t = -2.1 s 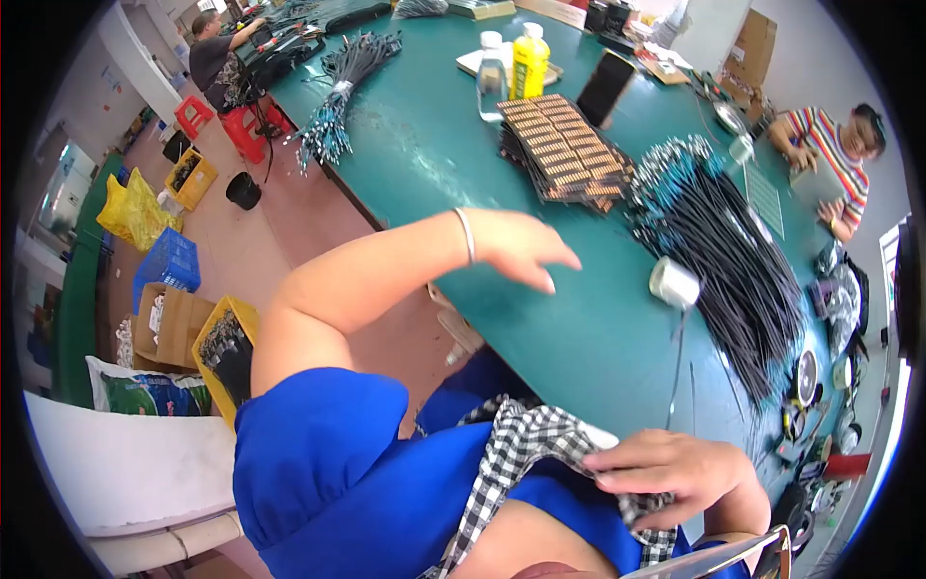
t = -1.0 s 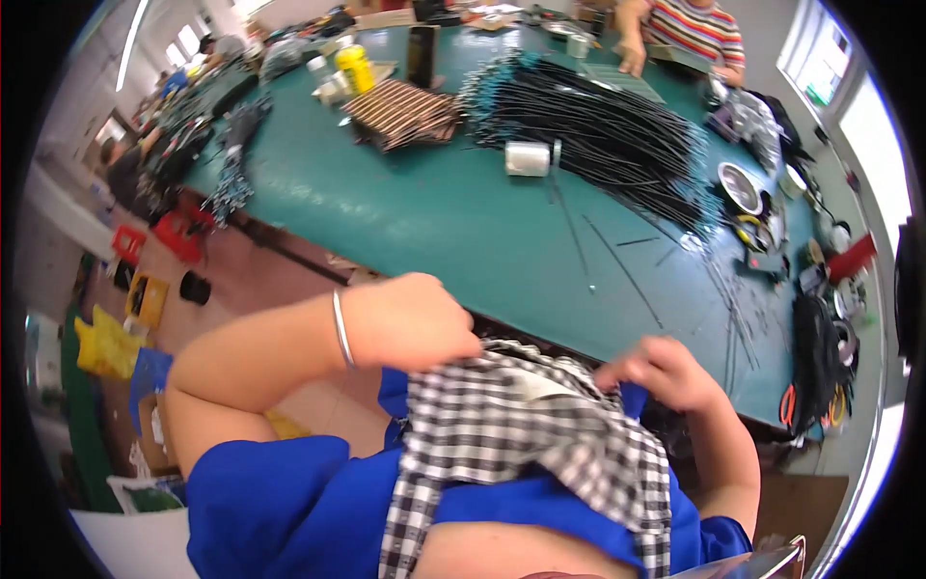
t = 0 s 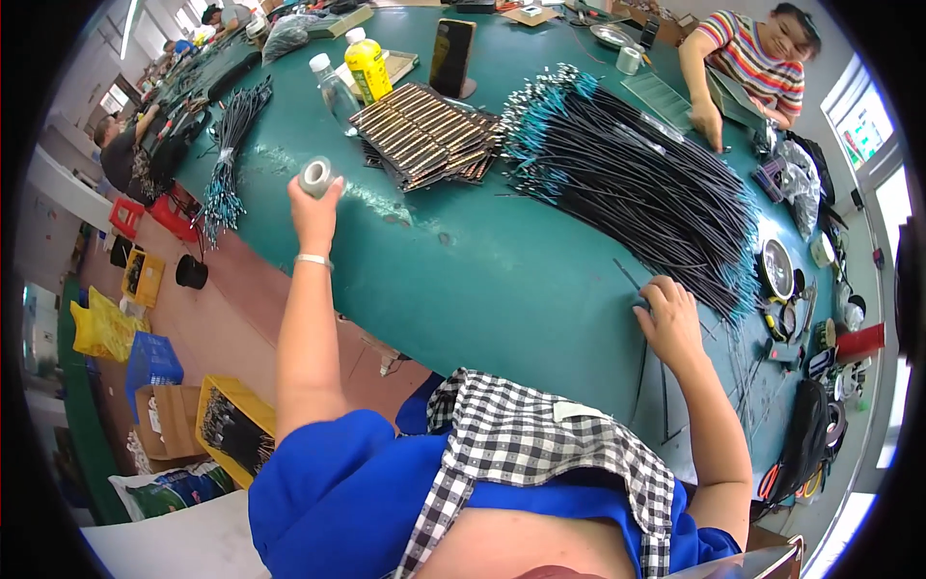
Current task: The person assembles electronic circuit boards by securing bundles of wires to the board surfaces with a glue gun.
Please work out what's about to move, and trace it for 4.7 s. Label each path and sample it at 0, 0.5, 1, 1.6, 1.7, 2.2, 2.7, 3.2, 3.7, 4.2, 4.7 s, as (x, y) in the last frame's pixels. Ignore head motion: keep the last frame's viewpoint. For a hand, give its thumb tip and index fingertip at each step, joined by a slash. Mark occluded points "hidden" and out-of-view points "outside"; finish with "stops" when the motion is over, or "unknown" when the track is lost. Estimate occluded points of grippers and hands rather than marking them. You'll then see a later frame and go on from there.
stack of circuit board panels: (424, 133) (424, 133) (427, 117) (404, 125) (384, 119) (409, 124) (428, 129) stops
black circuit board panel: hidden hidden hidden hidden hidden hidden hidden (434, 127) (431, 121) (423, 83) (639, 386)
bunch of thin black scrap strips: (742, 369) (742, 369) (742, 369) (742, 369) (742, 369) (742, 369) (742, 369) (742, 369) (742, 369) (742, 369) (730, 353)
left hand: (342, 178)/(306, 172) (386, 165)/(377, 165) (391, 156)/(403, 148) (378, 135)/(413, 119) (372, 132)/(404, 117) (363, 155)/(322, 128) (408, 144)/(374, 143) (560, 181)/(569, 156) (428, 191)/(451, 150) (329, 100)/(348, 74) (549, 409)/(581, 415)
right hand: (640, 309)/(646, 293) (447, 194)/(420, 125) (430, 161)/(419, 133) (427, 167)/(407, 152) (424, 164)/(399, 147) (488, 94)/(480, 93) (469, 129)/(464, 125) (617, 415)/(613, 383) (686, 398)/(685, 376) (603, 315)/(627, 276) (704, 405)/(718, 373)

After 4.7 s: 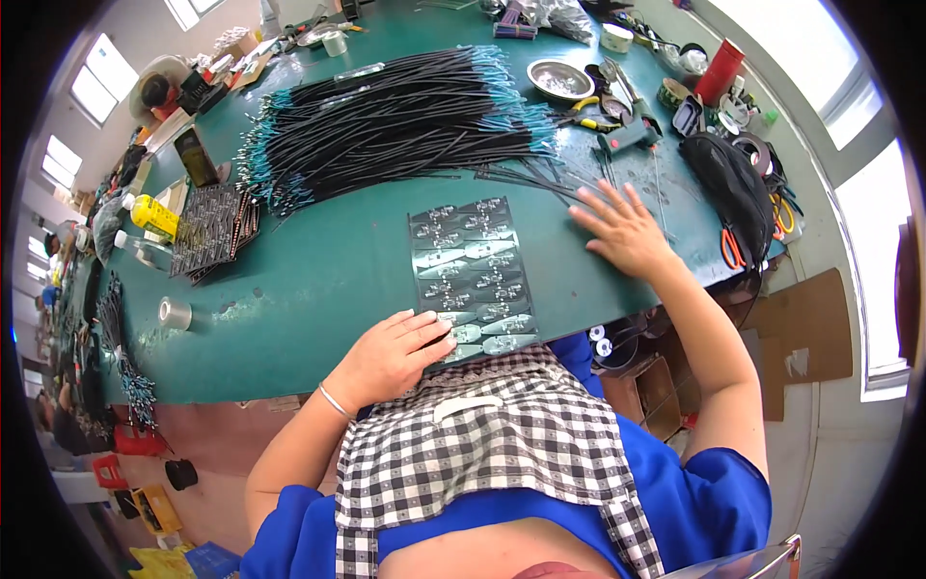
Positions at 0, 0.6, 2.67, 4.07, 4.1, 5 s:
black circuit board panel: (472, 278) (489, 264) stops
green soldering gun: (629, 136) (647, 141) (803, 165) (590, 234) (590, 234) (604, 234)
handful of black wires with blue tips: hidden hidden (385, 215) (352, 236) (352, 235) (247, 107)
bunch of thin black scrap strips: (557, 181) (593, 184) (602, 217) (587, 154) stops
left hand: (421, 359)/(450, 343) (477, 276)/(481, 249) (588, 267)/(595, 265) (399, 230)/(405, 213) (399, 227)/(404, 210) (232, 116)/(240, 85)
right hand: (590, 244)/(573, 207) (647, 132)/(642, 150) (793, 184)/(799, 173) (572, 261)/(575, 246) (569, 261)/(573, 246) (581, 260)/(572, 259)

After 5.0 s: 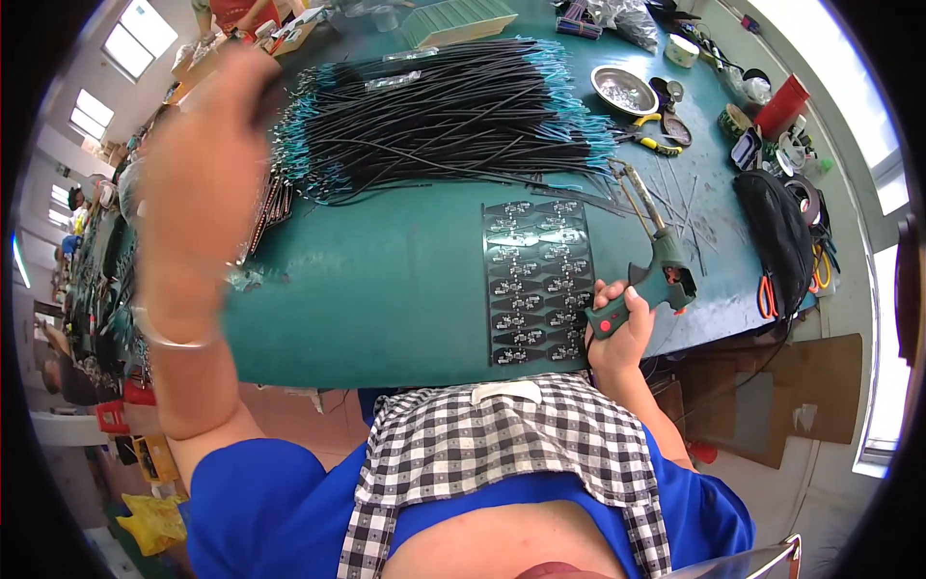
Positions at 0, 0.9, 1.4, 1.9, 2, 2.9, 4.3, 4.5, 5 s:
green soldering gun: (661, 272) (737, 230) (671, 260) (626, 231) (621, 230) (608, 220) (616, 247) (646, 265) (610, 246)
handful of black wires with blue tips: (271, 94) (377, 295) (374, 262) (390, 279) (391, 276) (382, 285) (380, 279) (447, 193) (338, 206)
left hand: (252, 104)/(263, 65) (408, 279)/(410, 266) (409, 255)/(417, 239) (433, 291)/(450, 267) (435, 287)/(452, 265) (506, 292)/(487, 283) (513, 275)/(503, 266) (409, 202)/(414, 196) (312, 222)/(318, 205)
right hand: (630, 290)/(621, 287) (711, 229)/(699, 233) (644, 283)/(634, 260) (599, 253)/(571, 237) (596, 263)/(570, 242) (565, 277)/(558, 264) (573, 304)/(578, 239) (614, 292)/(620, 247) (588, 279)/(576, 243)

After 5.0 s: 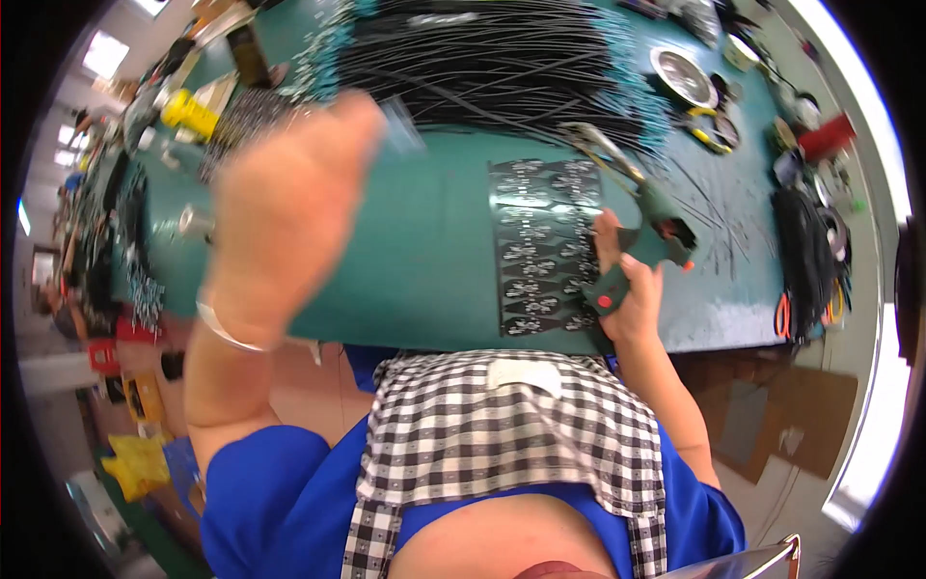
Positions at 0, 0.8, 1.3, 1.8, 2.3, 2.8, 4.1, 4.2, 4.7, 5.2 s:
clear tape roll: (195, 221) (195, 221) (195, 221) (195, 221) (194, 216) (199, 205) (209, 171) stops
green soldering gun: (654, 232) (669, 231) (675, 236) (673, 225) (680, 231) (689, 231) (761, 271) (784, 262) (718, 247) (693, 283)
handful of black wires with blue tips: (391, 127) (216, 289) (247, 207) (120, 369) (236, 314) (225, 293) (381, 237) (388, 210) (403, 189) (408, 189)
left hand: (355, 142)/(366, 124) (235, 244)/(237, 243) (264, 179)/(256, 184) (85, 156)/(88, 134) (204, 224)/(186, 219) (204, 213)/(191, 202) (482, 226)/(491, 214) (489, 202)/(499, 189) (506, 216)/(524, 199) (508, 215)/(524, 201)
right hand: (627, 259)/(619, 220) (646, 262)/(635, 224) (649, 262)/(634, 227) (659, 252)/(631, 221) (661, 258)/(635, 229) (668, 262)/(647, 238) (731, 308)/(716, 280) (753, 303)/(745, 266) (700, 280)/(671, 272) (677, 304)/(659, 282)

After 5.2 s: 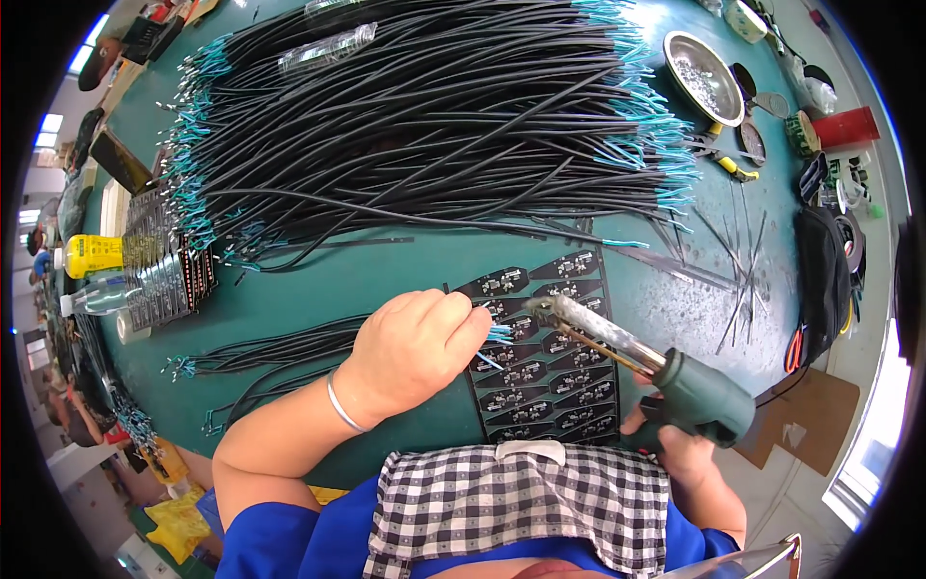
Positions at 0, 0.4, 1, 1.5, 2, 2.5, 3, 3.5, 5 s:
green soldering gun: (687, 388) (644, 402) (633, 399) (633, 402) (668, 377) (665, 366) (664, 364) (649, 414) (627, 413)
handful of black wires with blue tips: (330, 345) (330, 339) (330, 338) (331, 341) (332, 339) (312, 340) (317, 345) (322, 339) (324, 341)
left hand: (460, 334)/(476, 315) (459, 331)/(477, 309) (462, 326)/(478, 311) (462, 331)/(477, 313) (460, 331)/(479, 311) (433, 328)/(455, 304) (447, 328)/(463, 303) (452, 340)/(474, 327) (449, 342)/(473, 324)
right hand: (665, 435)/(650, 368) (609, 435)/(609, 414) (604, 433)/(597, 405) (604, 433)/(593, 405) (629, 429)/(621, 367) (640, 405)/(623, 355) (642, 405)/(628, 352) (615, 444)/(611, 423) (615, 433)/(600, 413)

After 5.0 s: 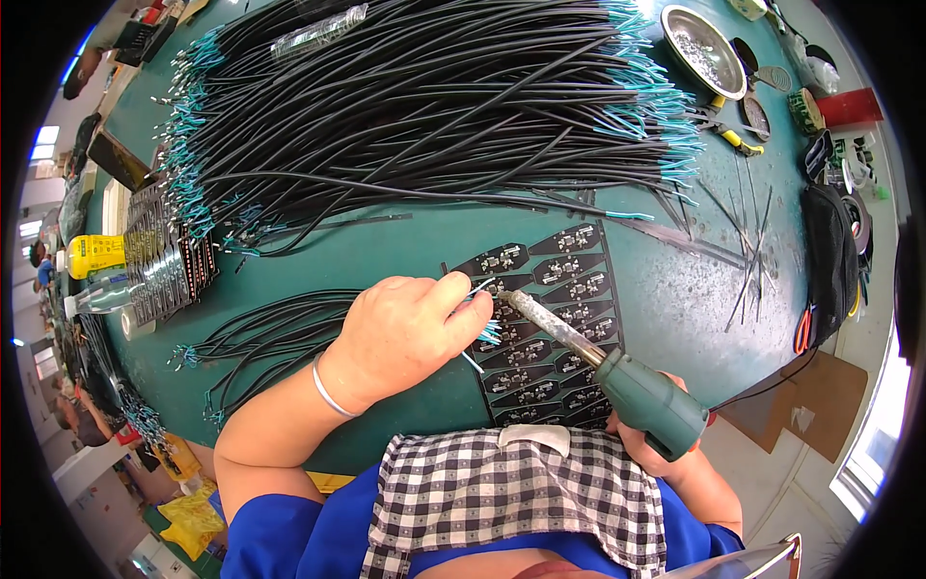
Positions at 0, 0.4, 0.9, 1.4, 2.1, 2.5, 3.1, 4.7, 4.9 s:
green soldering gun: (637, 391) (672, 383) (673, 380) (670, 399) (649, 423) (646, 423) (654, 415) (647, 426) (647, 420)
handful of black wires with blue tips: (326, 321) (325, 322) (326, 325) (344, 352) (356, 353) stops
left hand: (453, 320)/(477, 300) (453, 320)/(477, 301) (447, 319)/(480, 293) (462, 353)/(484, 333) (477, 364)/(494, 343) (475, 369)/(493, 346) (468, 362)/(493, 335) (484, 359)/(496, 340) (483, 358)/(495, 342)
right hand: (624, 412)/(609, 391) (632, 417)/(627, 379) (635, 411)/(627, 382) (636, 424)/(627, 406) (627, 443)/(616, 428) (623, 448)/(613, 428) (634, 430)/(619, 421) (621, 444)/(615, 427) (621, 438)/(618, 417)

